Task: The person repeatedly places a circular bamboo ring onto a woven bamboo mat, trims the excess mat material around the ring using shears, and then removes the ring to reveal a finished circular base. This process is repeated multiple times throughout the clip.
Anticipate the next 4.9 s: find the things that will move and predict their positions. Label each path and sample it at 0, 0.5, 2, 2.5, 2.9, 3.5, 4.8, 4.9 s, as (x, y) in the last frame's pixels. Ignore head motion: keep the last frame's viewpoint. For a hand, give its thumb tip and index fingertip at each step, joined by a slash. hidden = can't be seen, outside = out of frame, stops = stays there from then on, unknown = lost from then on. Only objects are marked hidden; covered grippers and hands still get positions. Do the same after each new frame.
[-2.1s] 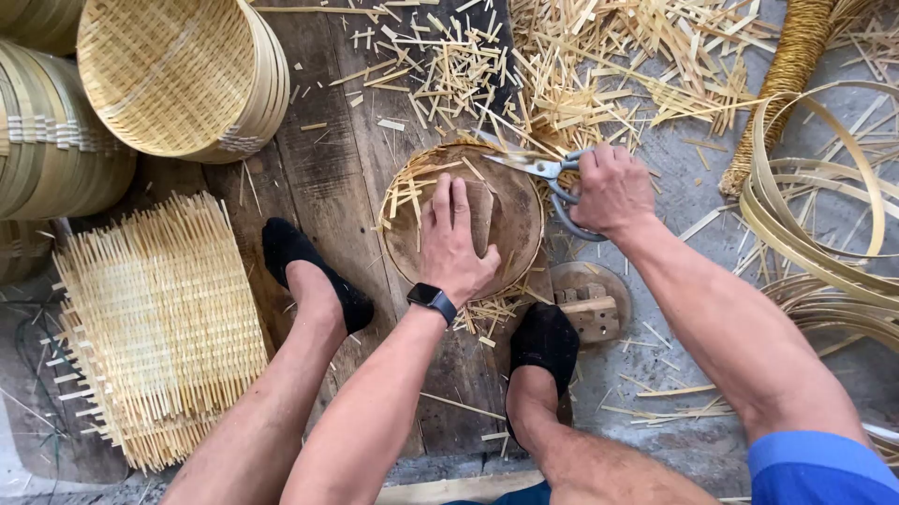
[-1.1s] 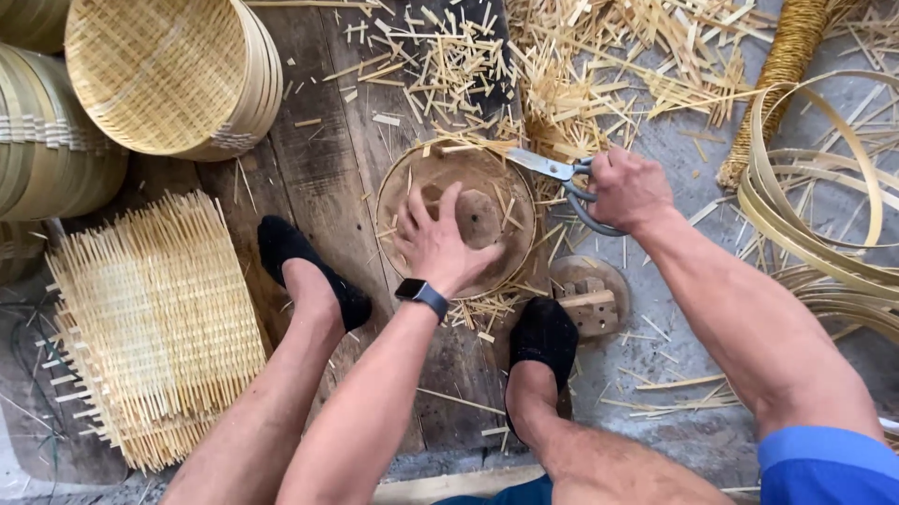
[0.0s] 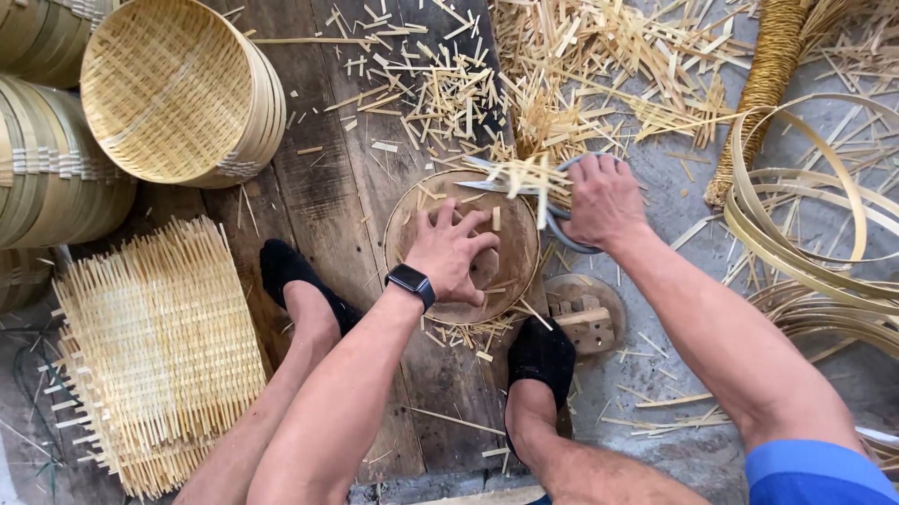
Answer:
metal shears: (537, 188) (541, 194) (609, 178) stops
round wooden mold with handle block: (462, 247) (459, 254) (465, 254) (463, 261) (463, 259) (464, 239) (488, 211) (491, 207)
round woven bamboo tray: (462, 248) (459, 255) (462, 254) (461, 262) (463, 261) (463, 241) (471, 196) (477, 186)
left hand: (474, 305)/(494, 243) (456, 315)/(487, 260) (495, 181)/(485, 181) (483, 177)/(472, 184) (400, 229)/(398, 228) (405, 266)/(416, 265) (450, 250)/(420, 203) (454, 205)/(446, 172)
right hand: (557, 202)/(582, 174) (561, 208)/(586, 187) (530, 236)/(533, 232) (526, 235)/(533, 233) (533, 253)/(536, 249) (525, 265)/(519, 271) (483, 228)/(523, 200) (477, 225)/(519, 201)

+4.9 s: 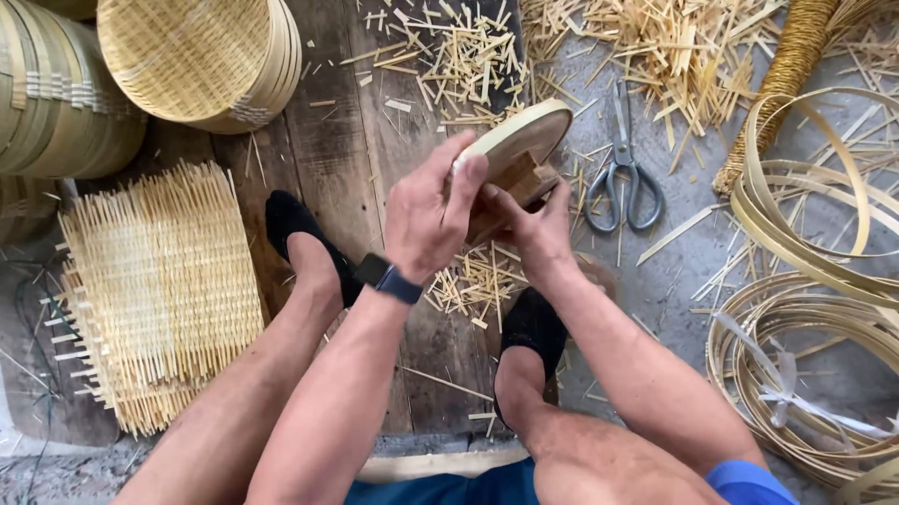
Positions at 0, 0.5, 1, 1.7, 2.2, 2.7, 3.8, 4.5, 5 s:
round wooden mold with handle block: (508, 171) (514, 167) (519, 229) (519, 223) (489, 207) (460, 192) (460, 192) hidden hidden
round woven bamboo tray: (497, 147) (506, 137) (352, 147) (444, 172) (444, 176) (156, 20) (185, 38) stops
square woven bamboo mat: (162, 278) (162, 278) (162, 278) (162, 278) (162, 278) (162, 278) (64, 228) (461, 182) (466, 177)
left hand: (476, 161)/(468, 131) (485, 139)/(485, 129) (244, 112)/(278, 166) (369, 222)/(373, 215) (412, 269)/(436, 249) (196, 117)/(207, 99) (91, 275)/(82, 273) (456, 237)/(409, 178) (383, 198)/(373, 185)
right hand: (493, 190)/(533, 173) (498, 186)/(533, 168) (556, 248)/(529, 214) (524, 241)/(524, 224) (499, 312)/(498, 301) (500, 315)/(495, 310) (495, 319)/(489, 312) (542, 203)/(545, 188) (553, 193)/(566, 178)

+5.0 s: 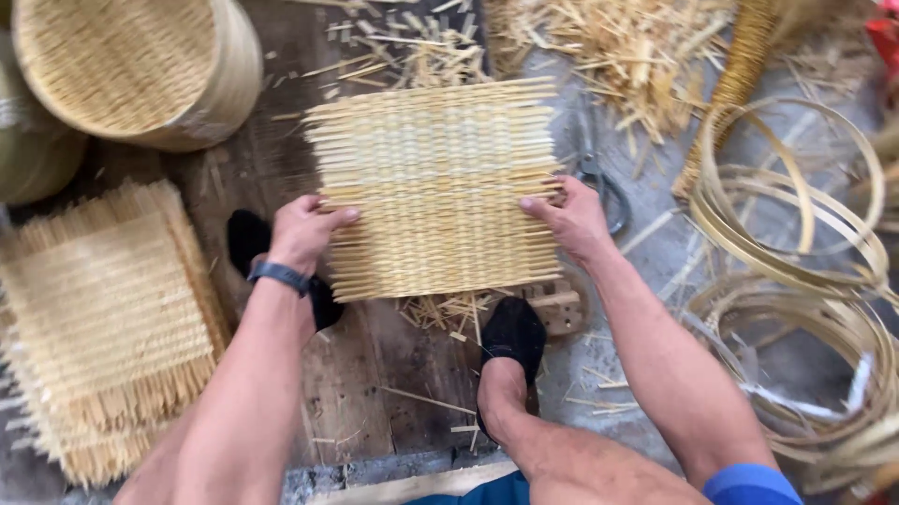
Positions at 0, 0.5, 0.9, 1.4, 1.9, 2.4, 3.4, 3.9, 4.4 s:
square woven bamboo mat: (438, 189) (438, 187) (451, 206) stops
bamboo ring: (792, 180) (805, 164) outside (665, 211) (544, 283) (498, 336) (447, 263) (421, 234) (437, 223)
left hand: (353, 214)/(341, 201) (355, 211)/(315, 195) (312, 188)/(254, 173) (460, 146)/(496, 145) (395, 185)/(421, 209) (370, 147)/(401, 148) (313, 180)/(371, 168) (318, 161)/(342, 196) (365, 214)/(359, 213)
right hand: (525, 202)/(536, 187) (746, 205)/(756, 194) outside (869, 200)/(816, 193) (719, 143)/(705, 194) (552, 326)/(529, 319) (659, 103)/(621, 118) (578, 151)/(557, 154) (528, 192)/(529, 160)

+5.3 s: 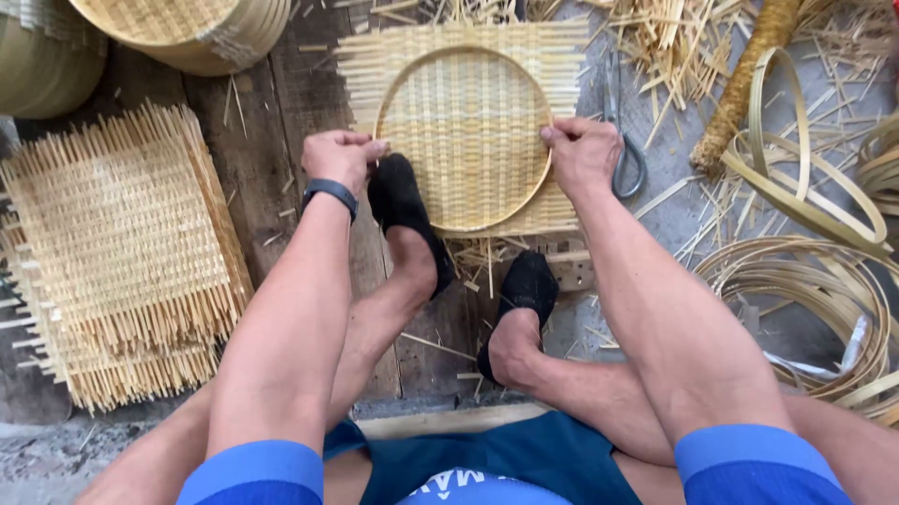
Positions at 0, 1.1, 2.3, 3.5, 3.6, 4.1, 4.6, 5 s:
square woven bamboo mat: (464, 132) (477, 90) (475, 85) (471, 105) (470, 103) (463, 115) (461, 101) (482, 92)
bamboo ring: (464, 137) (481, 124) (474, 120) (465, 135) (465, 135) (464, 140) (460, 112) (476, 118)
left hand: (379, 141)/(369, 138) (468, 29)/(469, 20) (474, 10)/(447, 41) (467, 27)/(441, 54) (457, 20)/(438, 33) (395, 47)/(389, 78) (421, 54)/(396, 44) (469, 209)/(489, 196)
right hand: (547, 130)/(556, 119) (436, 222)/(441, 148) (489, 27)/(490, 34) (507, 5)/(511, 21) (449, 2)/(441, 14) (407, 36)/(459, 72) (635, 118)/(638, 100) (604, 174)/(613, 167)

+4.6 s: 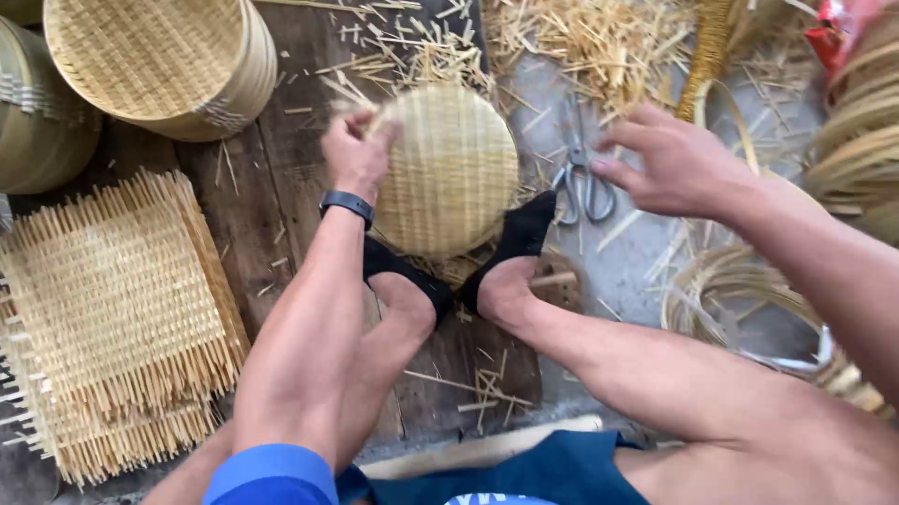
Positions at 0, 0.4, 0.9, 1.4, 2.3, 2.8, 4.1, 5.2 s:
metal shears: (577, 157) (577, 157) (570, 168) (559, 221) (542, 170) (529, 165) (520, 156) (539, 159)
round wooden mold with handle block: hidden (452, 178) (444, 194) (443, 203) (456, 206) (458, 210) (445, 209) (447, 209)
square woven bamboo mat: (438, 170) (444, 163) (438, 184) (439, 196) (454, 201) (453, 206) (442, 208) (445, 208)
bamboo ring: (440, 170) (454, 181) (444, 195) (442, 203) (456, 206) (458, 210) (445, 209) (447, 209)
left hand: (398, 124)/(374, 117) (457, 263)/(474, 250) (467, 214)/(436, 143) (473, 203)/(420, 152) (480, 221)/(442, 155) (471, 238)/(469, 161) (485, 239)/(461, 186) (488, 233)/(417, 167)
right hand: (598, 170)/(600, 151) (582, 208)/(590, 199) (568, 210)/(574, 196) (554, 251)/(587, 231) (552, 193)/(583, 177) (548, 181)/(566, 167) (538, 166)/(556, 160) (559, 168)/(569, 163)

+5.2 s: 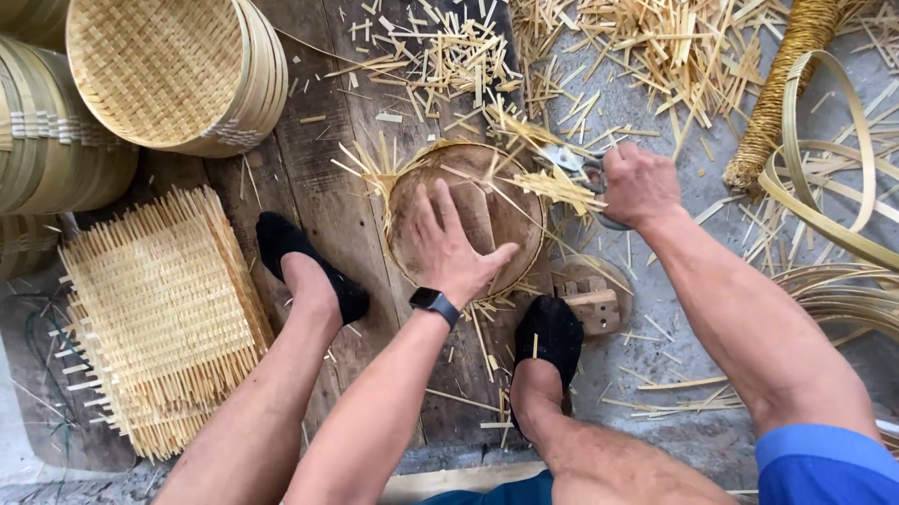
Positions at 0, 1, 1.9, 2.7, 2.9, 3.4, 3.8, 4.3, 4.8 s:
metal shears: (576, 166) (576, 180) (558, 172) (543, 167) (559, 175) (580, 150) (658, 129) stops
round wooden mold with handle block: (466, 222) (457, 217) (460, 219) (471, 227) (464, 227) (467, 231) (486, 230) stops
square woven bamboo mat: (464, 220) (456, 216) (460, 218) (471, 227) (464, 227) (467, 231) (486, 230) stops
bamboo ring: (466, 222) (457, 217) (460, 219) (471, 227) (464, 227) (467, 231) (486, 230) stops
left hand: (511, 247)/(435, 178) (474, 248)/(449, 169) (471, 260)/(470, 183) (486, 280)/(496, 215) (471, 285)/(495, 221) (463, 296)/(499, 231) (467, 161)/(448, 144) (512, 152)/(494, 153) (431, 209)/(415, 205)
right hand: (602, 175)/(613, 169) (609, 189)/(618, 185) (598, 189)/(601, 175) (569, 191)/(598, 164) (579, 194)/(605, 177) (603, 174)/(622, 168) (585, 196)/(593, 185) (552, 201)/(557, 198) (551, 229)/(556, 215)

